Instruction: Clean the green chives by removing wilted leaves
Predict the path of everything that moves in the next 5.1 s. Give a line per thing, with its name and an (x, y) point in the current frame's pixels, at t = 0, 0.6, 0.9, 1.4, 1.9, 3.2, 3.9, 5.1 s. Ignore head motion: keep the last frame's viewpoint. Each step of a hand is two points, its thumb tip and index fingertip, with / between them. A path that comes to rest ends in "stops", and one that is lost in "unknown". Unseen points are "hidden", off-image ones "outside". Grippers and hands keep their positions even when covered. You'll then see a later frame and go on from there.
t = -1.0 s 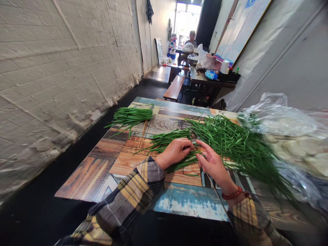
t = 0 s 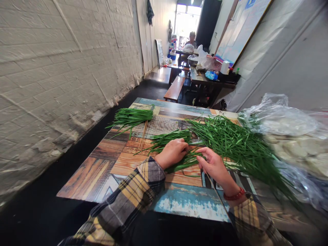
left hand: (186, 151)/(186, 154) (190, 147)/(190, 147) (190, 149)/(191, 150) (191, 149)/(191, 149) (191, 150)/(191, 150) (185, 142)/(188, 144) (183, 140)/(184, 142) (185, 141)/(185, 142)

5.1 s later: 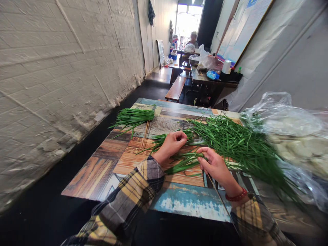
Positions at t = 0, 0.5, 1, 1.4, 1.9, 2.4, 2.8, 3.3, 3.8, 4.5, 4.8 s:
bunch of green chives on a bamboo skewer: (187, 163) (188, 161) (189, 160) (185, 167) (187, 165) (188, 160) (188, 159) (189, 158) stops
left hand: (187, 141)/(187, 142) (191, 149)/(196, 150) (192, 149)/(193, 153) (190, 150)/(190, 151) (186, 146)/(188, 148) (189, 150)/(194, 151) (195, 150)/(194, 153) (190, 145)/(192, 147) (194, 147)/(195, 149) stops
right hand: (198, 158)/(197, 154) (198, 156)/(194, 150) (201, 154)/(198, 149) (196, 166)/(189, 161) (197, 161)/(192, 156) (200, 154)/(196, 149) (200, 154)/(195, 148) (200, 153)/(197, 148) (200, 154)/(195, 149) (199, 154)/(196, 148) (200, 154)/(199, 141)

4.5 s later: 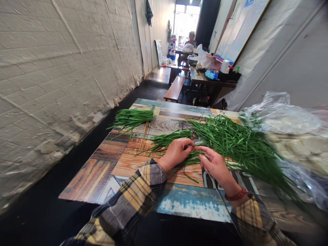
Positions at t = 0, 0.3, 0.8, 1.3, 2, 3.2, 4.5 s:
bunch of green chives on a bamboo skewer: (191, 159) (191, 159) (192, 160) (191, 209) hidden hidden (192, 168)
left hand: (191, 147)/(195, 148) (192, 148)/(196, 149) (199, 155)/(202, 151) (204, 209)/(197, 195) unknown
right hand: (199, 155)/(195, 149) (199, 155)/(198, 142) (200, 156)/(198, 145) (212, 210)/(203, 167) unknown

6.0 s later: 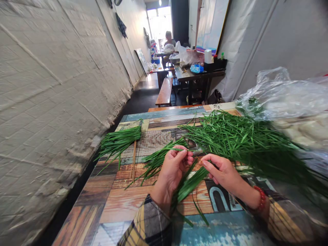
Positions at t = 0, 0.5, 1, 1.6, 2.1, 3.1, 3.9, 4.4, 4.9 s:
bunch of green chives on a bamboo skewer: (192, 182) (193, 179) (194, 177) (195, 180) (194, 180) (195, 181) (201, 177) (191, 183) (193, 182)
left hand: (190, 150)/(186, 150) (191, 151)/(187, 152) (197, 156)/(193, 156) (182, 145)/(182, 145) (200, 157)/(199, 161) (197, 157)/(198, 161) (199, 160)/(201, 164) (174, 143)/(177, 145) (186, 163)/(188, 166)
right hand: (201, 161)/(200, 166) (204, 158)/(201, 164) (204, 156)/(199, 154) (204, 160)/(199, 157) (204, 160)/(199, 157) (204, 162)/(197, 157) (205, 161)/(200, 150) (202, 165)/(199, 165) (202, 166)/(200, 166)

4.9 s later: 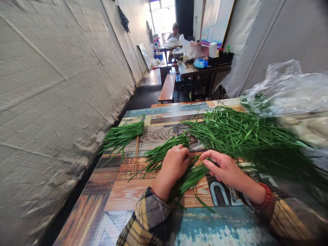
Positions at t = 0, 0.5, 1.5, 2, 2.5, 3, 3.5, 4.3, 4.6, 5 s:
left hand: (187, 159)/(189, 161) (194, 151)/(192, 150) (198, 152)/(197, 154) (198, 154)/(197, 155) (199, 153)/(198, 155) (198, 155)/(199, 160) (202, 162)/(206, 165) (188, 159)/(190, 160) (190, 154)/(191, 154) (198, 154)/(196, 157)
right hand: (203, 161)/(201, 161) (204, 157)/(201, 156) (204, 158)/(198, 155) (204, 159)/(198, 157) (204, 159)/(198, 157) (204, 158)/(199, 150) (204, 159)/(201, 155) (203, 160)/(202, 161) (203, 159)/(201, 158) (203, 159)/(197, 156)

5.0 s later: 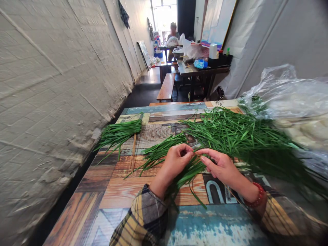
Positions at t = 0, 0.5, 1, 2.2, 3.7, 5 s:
left hand: (195, 153)/(194, 155) (195, 153)/(194, 153) (195, 153)/(195, 154) (177, 144)/(180, 144) (192, 152)/(192, 152) (192, 155)/(191, 158)
right hand: (200, 158)/(195, 155) (201, 157)/(195, 154) (201, 157)/(195, 154) (200, 159)/(199, 157) (199, 159)/(194, 156) (200, 159)/(196, 145)

